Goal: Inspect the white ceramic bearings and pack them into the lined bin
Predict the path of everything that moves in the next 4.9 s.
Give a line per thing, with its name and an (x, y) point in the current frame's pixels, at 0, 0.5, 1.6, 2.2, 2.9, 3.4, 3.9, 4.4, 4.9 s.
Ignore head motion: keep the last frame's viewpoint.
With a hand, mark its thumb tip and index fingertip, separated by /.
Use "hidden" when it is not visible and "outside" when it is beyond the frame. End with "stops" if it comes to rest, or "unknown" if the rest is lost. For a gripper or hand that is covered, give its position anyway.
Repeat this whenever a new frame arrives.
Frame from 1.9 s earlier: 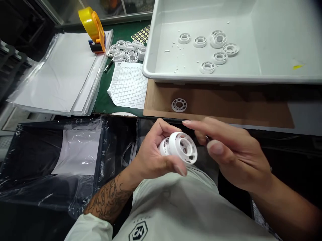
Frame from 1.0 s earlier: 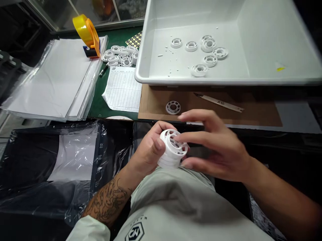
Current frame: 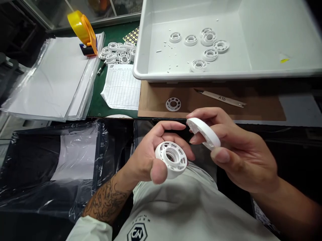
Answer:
craft knife with pale handle: (220, 98) (220, 98) (220, 98) (220, 98) (220, 98) (220, 98) (222, 130) hidden hidden
white ceramic bearing: (203, 133) (226, 114) (188, 152) (200, 153) (205, 103) (175, 100) stops
white ceramic bearing: (171, 156) (215, 124) (176, 152) (190, 152) (198, 103) (173, 104) stops
white ceramic bearing: (170, 169) (170, 154) (165, 154) (171, 159) (158, 150) (151, 138) (157, 142) (172, 139) (170, 146)
white ceramic bearing: hidden hidden hidden hidden (157, 162) (150, 146) (156, 152) (163, 137) (155, 143)
left hand: (160, 176)/(184, 129) (171, 174)/(179, 119) (162, 149)/(168, 104) (186, 159)/(160, 101) (141, 145)/(158, 111) (150, 115)/(149, 120) (151, 114)/(164, 115) (177, 141)/(174, 126) (162, 147)/(169, 131)
right hand: (210, 153)/(192, 150) (234, 130)/(206, 124) (173, 172)/(170, 164) (185, 172)/(171, 156) (192, 113)/(197, 114) (181, 106)/(180, 98) (196, 129)/(190, 118) (172, 150)/(177, 157) (190, 142)/(171, 128)

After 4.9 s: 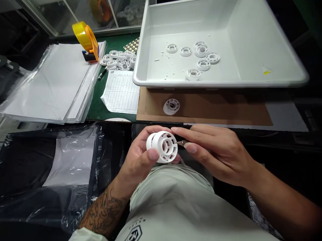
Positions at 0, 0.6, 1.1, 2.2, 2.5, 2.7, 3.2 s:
craft knife with pale handle: (183, 143) (182, 146) (179, 147) (222, 144) (224, 146) (227, 146) (192, 157)
white ceramic bearing: (167, 147) (167, 148) (167, 149) (196, 132) (196, 135) (197, 135) (175, 146)
white ceramic bearing: (153, 144) (153, 145) (154, 145) (165, 148) (167, 148) (169, 148) (168, 144)
left hand: (159, 148)/(165, 133) (159, 150)/(169, 134) (158, 149)/(170, 136) (149, 152)/(171, 131) (151, 153)/(176, 131) (151, 152)/(177, 132) (179, 155)/(176, 131)
right hand: (185, 144)/(168, 131) (183, 148)/(166, 133) (182, 148)/(166, 135) (204, 147)/(192, 140) (208, 147)/(190, 142) (207, 146)/(190, 141) (177, 154)/(185, 162)

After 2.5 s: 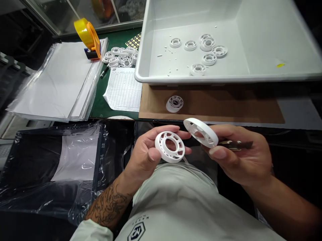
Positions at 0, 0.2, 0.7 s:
craft knife with pale handle: (232, 145) (235, 145) (192, 156)
white ceramic bearing: (201, 133) (202, 133) (178, 144)
left hand: (153, 151)/(179, 129) (152, 151)/(180, 129) (182, 154)/(179, 128)
right hand: (213, 146)/(194, 140) (212, 145)/(194, 139) (181, 152)/(188, 160)

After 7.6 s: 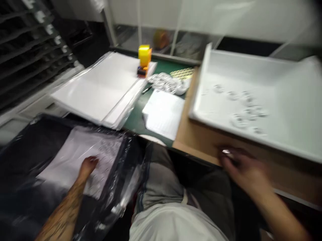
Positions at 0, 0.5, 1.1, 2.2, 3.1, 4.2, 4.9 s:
craft knife with pale handle: (229, 155) (236, 155) stops
stack of white ceramic bearings: (247, 112) (247, 112) (261, 128) (248, 100) (233, 95) outside outside
right hand: (219, 156)/(214, 151) (240, 120)/(246, 120) (255, 126)/(262, 127) (244, 99)/(251, 100) (226, 95)/(231, 94) outside/(241, 207) outside/(234, 204)

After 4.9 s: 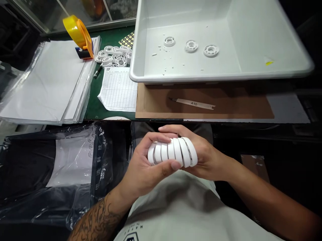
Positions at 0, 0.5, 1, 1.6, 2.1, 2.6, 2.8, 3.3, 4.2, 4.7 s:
stack of white ceramic bearings: (173, 153) (184, 156) (181, 154) (188, 169) (183, 157) (180, 152) (185, 153) (190, 155) (189, 155) (185, 151)
left hand: (184, 163)/(170, 143) (192, 163)/(181, 138) (193, 173)/(179, 141) (211, 208)/(190, 150) (204, 185)/(187, 144) (196, 164)/(182, 135) (211, 181)/(184, 131) (206, 181)/(187, 136) (194, 172)/(187, 143) (184, 155)/(182, 140)
right hand: (168, 168)/(159, 140) (174, 162)/(171, 129) (177, 178)/(169, 151) (175, 185)/(172, 132) (178, 175)/(168, 144) (174, 165)/(167, 134) (176, 172)/(172, 125) (181, 174)/(175, 142) (184, 162)/(176, 142) (181, 171)/(177, 154)

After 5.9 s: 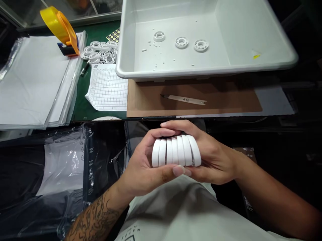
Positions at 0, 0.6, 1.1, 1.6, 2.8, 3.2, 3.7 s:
stack of white ceramic bearings: (176, 151) (165, 144) (164, 144) (165, 145) (162, 145) (159, 142) (160, 143)
white ceramic bearing: hidden hidden (176, 146) (178, 147) (178, 145) (212, 120) (207, 138)
left hand: (186, 173)/(177, 137) (184, 157)/(169, 131) (167, 150)/(163, 131) (170, 155)/(164, 130) (173, 152)/(162, 130) (162, 137)/(163, 132) (157, 142)/(166, 134)
right hand: (179, 170)/(173, 158) (165, 157)/(158, 141) (193, 159)/(188, 147) (183, 155)/(181, 146) (181, 158)/(179, 155) (205, 139)/(193, 134) (189, 160)/(180, 147)

